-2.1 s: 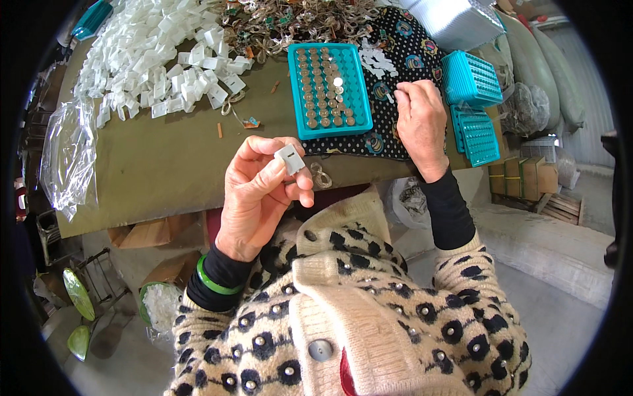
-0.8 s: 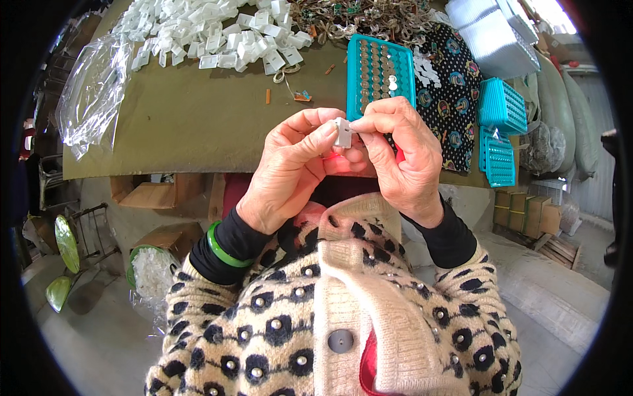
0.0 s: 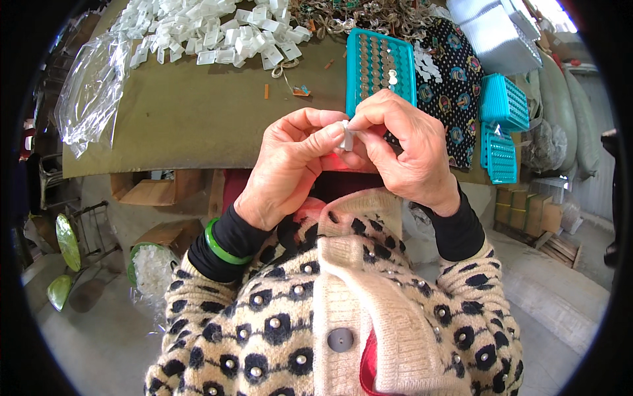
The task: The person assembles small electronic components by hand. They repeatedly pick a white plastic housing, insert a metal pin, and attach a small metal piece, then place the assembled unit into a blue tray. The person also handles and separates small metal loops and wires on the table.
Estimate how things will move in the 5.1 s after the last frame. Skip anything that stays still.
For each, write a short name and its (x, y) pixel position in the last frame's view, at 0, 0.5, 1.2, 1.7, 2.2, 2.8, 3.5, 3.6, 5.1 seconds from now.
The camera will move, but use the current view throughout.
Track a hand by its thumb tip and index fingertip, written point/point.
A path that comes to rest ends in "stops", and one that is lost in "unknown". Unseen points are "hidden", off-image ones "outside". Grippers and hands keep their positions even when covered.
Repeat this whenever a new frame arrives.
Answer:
white plastic housing with wire: (346, 137) (353, 137) (270, 127) (273, 139) (262, 123) (284, 137) (264, 136) (261, 135) hidden
small circuit board with looped wire: (299, 89) (299, 89) (279, 71) (297, 85) (302, 102) (309, 117) (307, 114) (305, 112) (293, 113)
left hand: (336, 126)/(341, 118) (344, 126)/(348, 120) (257, 120)/(268, 109) (267, 104)/(291, 109) (295, 110)/(295, 100) (288, 106)/(300, 113) (287, 115)/(283, 130) (290, 118)/(282, 131) (224, 75)/(219, 63)
right hand: (364, 129)/(359, 125) (373, 134)/(375, 130) (304, 94)/(302, 85) (300, 97)/(303, 80) (345, 112)/(345, 75) (325, 122)/(325, 114) (319, 114)/(323, 114) (317, 112)/(323, 113) (304, 116)/(298, 112)

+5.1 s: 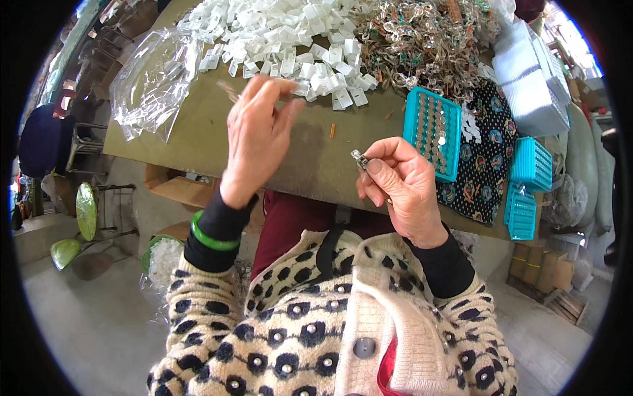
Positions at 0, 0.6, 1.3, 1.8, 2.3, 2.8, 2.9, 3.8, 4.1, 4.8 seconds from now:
white plastic housing with wire: hidden hidden (305, 140) (325, 142) (334, 151) (329, 156) (328, 158) (333, 155) (342, 170) (344, 168)
white hinged plastic housing: hidden (335, 129) (326, 133) (345, 125) (365, 133) (366, 140) (365, 142) (365, 136) (361, 137) (375, 159)
small circuit board with looped wire: (360, 159) (350, 148) (351, 155) (373, 142) (375, 146) (376, 152) (375, 154) (375, 157) (367, 145) (375, 173)
left hand: (298, 107)/(296, 94) (314, 134)/(311, 123) (334, 141)/(329, 120) (345, 142)/(352, 115) (358, 157)/(358, 132) (365, 163)/(360, 141) (364, 166)/(359, 144) (364, 154)/(359, 142) (354, 148)/(358, 139) (363, 167)/(368, 157)
right hand: (368, 164)/(363, 158) (363, 153)/(363, 149) (360, 162)/(363, 160) (380, 154)/(381, 145) (383, 152)/(384, 148) (389, 155)/(385, 152) (388, 158)/(385, 154) (385, 163)/(387, 161) (378, 161)/(386, 158) (451, 135)/(453, 131)

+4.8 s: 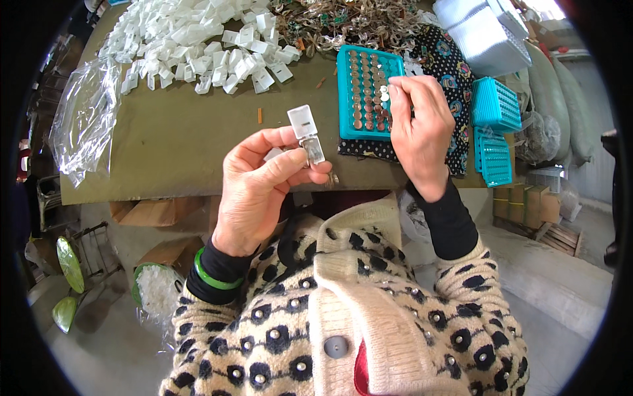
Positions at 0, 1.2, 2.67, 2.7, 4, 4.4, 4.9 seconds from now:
white plastic housing with wire: (274, 154) (301, 130) hidden hidden (314, 144) (312, 154) (304, 158)
white hinged plastic housing: (307, 136) (336, 109) (332, 117) (333, 114) (358, 121) stops
small circuit board with looped wire: (310, 151) (337, 123) (334, 134) (336, 130) (359, 140) (356, 139) (348, 140)
left hand: (294, 149)/(298, 136) (333, 129)/(332, 105) (326, 125)/(329, 116) (326, 124)/(330, 112) (346, 139)/(350, 120) (350, 147)/(353, 125) (338, 145)/(347, 121)
right hand: (394, 88)/(395, 84) (387, 77)/(387, 75) (397, 93)/(394, 83) (396, 94)/(393, 84) (365, 132)/(369, 114) (364, 131)/(376, 108) (353, 136)/(368, 106)

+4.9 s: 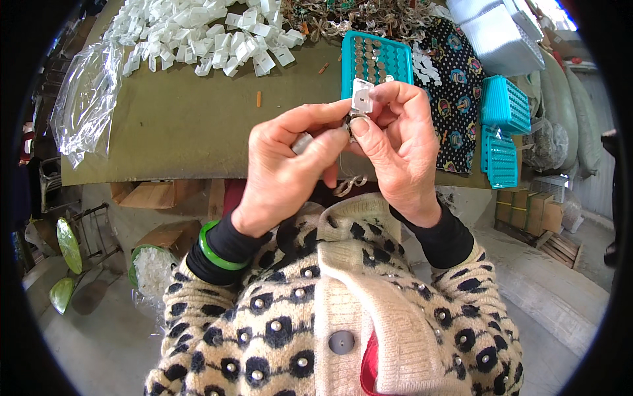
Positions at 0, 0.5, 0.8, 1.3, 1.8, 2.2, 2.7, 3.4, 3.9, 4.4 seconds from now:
white plastic housing with wire: (302, 144) (304, 133) (302, 134) (299, 134) hidden hidden hidden hidden hidden (291, 151)
white hinged plastic housing: (360, 107) (350, 115) (344, 118) (341, 126) (332, 148) (334, 138) (327, 137) (339, 142) (333, 144) (330, 151)
small white plastic tab: hidden hidden hidden hidden hidden hidden (444, 110) (398, 130) (344, 139) (342, 147)
left hand: (338, 132)/(349, 107) (332, 129)/(334, 112) (329, 126)/(331, 113) (321, 125)/(324, 114) (324, 123)/(325, 131) (319, 133)/(325, 124) (313, 131)/(323, 120) (323, 133)/(337, 120) (318, 133)/(333, 127) (316, 141)/(328, 136)
right hand: (354, 123)/(371, 93) (356, 113)/(350, 75) (361, 103)/(356, 88) (331, 139)/(325, 108) (325, 155)/(332, 116) (438, 88)/(433, 68) (448, 116)/(447, 109) (407, 131)/(404, 128) (355, 141)/(352, 135) (354, 147)/(355, 145)

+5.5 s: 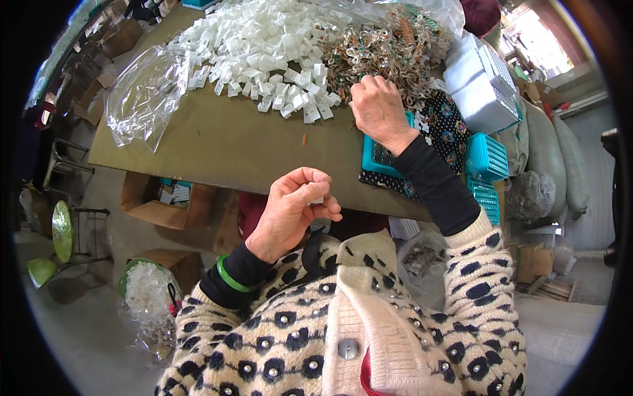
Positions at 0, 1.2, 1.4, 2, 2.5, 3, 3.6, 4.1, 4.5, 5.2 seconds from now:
white hinged plastic housing: (318, 200) (334, 165) (330, 166) (330, 168) (331, 167) (326, 163) (296, 131) hidden hidden hidden
green circuit board with looped wire: hidden (392, 31) (381, 33) (381, 33) (365, 40) (367, 46) (365, 73) (369, 96) (354, 117) (338, 140)
orange circuit board with looped wire: hidden hidden hidden hidden (337, 72) (331, 88) (324, 108) (335, 117) (333, 128) (325, 146)
left hand: (324, 183)/(328, 181) (341, 145)/(343, 144) (337, 146)/(339, 145) (337, 147)/(340, 148) (339, 147)/(341, 147) (333, 141)/(336, 139) (327, 118)/(325, 113) (336, 127)/(339, 121) (335, 142)/(332, 137) (326, 158)/(320, 148)
right hand: (361, 100)/(361, 100) (377, 41)/(371, 38) (389, 31)/(379, 27) (394, 31)/(382, 29) (366, 39)/(360, 32) (374, 45)/(368, 41) (369, 73)/(362, 66) (375, 96)/(370, 93) (370, 109)/(351, 122) (343, 149)/(342, 137)

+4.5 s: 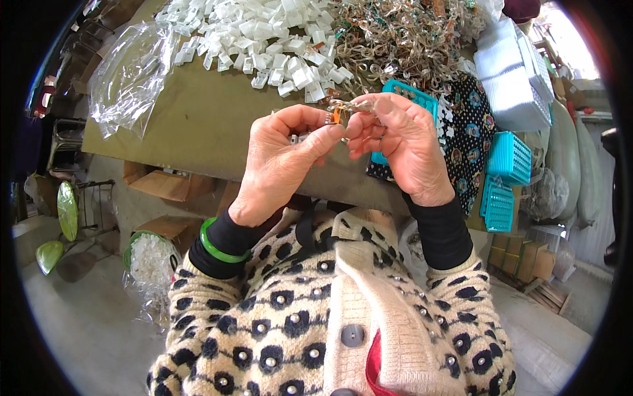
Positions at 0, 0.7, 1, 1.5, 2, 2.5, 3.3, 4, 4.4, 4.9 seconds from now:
green circuit board with looped wire: (362, 105) (342, 129) (341, 134) (339, 126) (344, 129) (350, 125) (353, 120) (389, 102) (421, 95) (385, 130)
orange circuit board with looped wire: (336, 116) (327, 135) (327, 135) (330, 130) (327, 131) (327, 129) (336, 133) (364, 110) (354, 106) (342, 100)
left hand: (337, 132)/(335, 125) (327, 148)/(320, 136) (328, 146)/(322, 136) (329, 142)/(323, 130) (327, 140)/(325, 123) (320, 137)/(320, 126) (328, 139)/(329, 130) (354, 117)/(357, 99) (373, 111)/(366, 95) (369, 130)/(367, 123)
right hand: (383, 98)/(359, 109) (346, 140)/(347, 125) (338, 148)/(340, 136) (356, 114)/(341, 143) (348, 130)/(344, 146) (355, 129)/(352, 137) (354, 127)/(354, 136) (398, 103)/(390, 110) (429, 95)/(419, 94) (429, 122)/(435, 103)

